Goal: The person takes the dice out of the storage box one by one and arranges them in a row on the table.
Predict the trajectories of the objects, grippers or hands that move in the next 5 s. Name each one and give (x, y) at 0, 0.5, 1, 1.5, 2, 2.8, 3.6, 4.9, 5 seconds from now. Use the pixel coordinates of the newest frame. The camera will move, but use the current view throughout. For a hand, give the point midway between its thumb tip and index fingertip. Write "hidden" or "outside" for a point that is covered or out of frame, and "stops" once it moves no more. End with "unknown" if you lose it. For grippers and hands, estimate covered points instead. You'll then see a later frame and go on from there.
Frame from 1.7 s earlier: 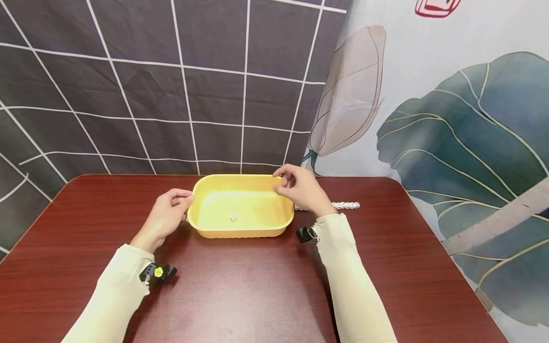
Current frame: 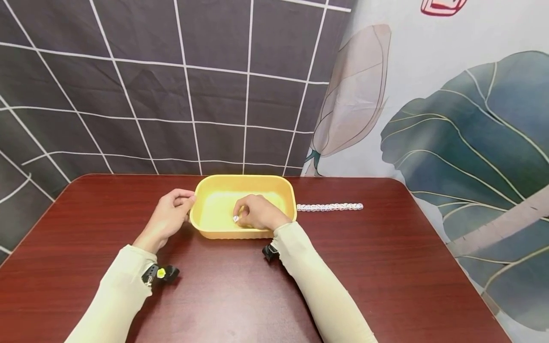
small white die: (236, 218) (237, 216) (244, 207) (254, 201) (268, 194) (293, 186) (318, 181) (355, 188) (357, 189)
right hand: (240, 223) (240, 220) (247, 211) (257, 205) (272, 199) (296, 190) (321, 186) (359, 191) (362, 193)

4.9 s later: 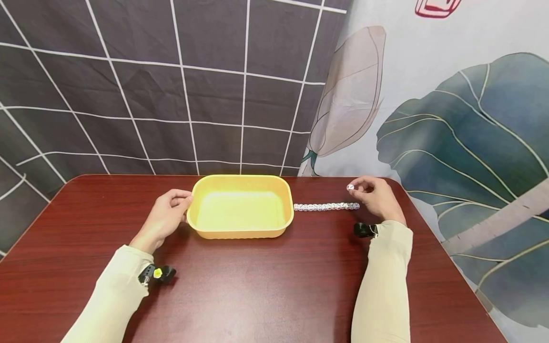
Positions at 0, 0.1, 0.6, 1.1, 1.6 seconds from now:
small white die: (351, 188) (354, 189) (365, 196) (364, 204) hidden
right hand: (355, 191) (358, 192) (371, 199) (369, 207) unknown

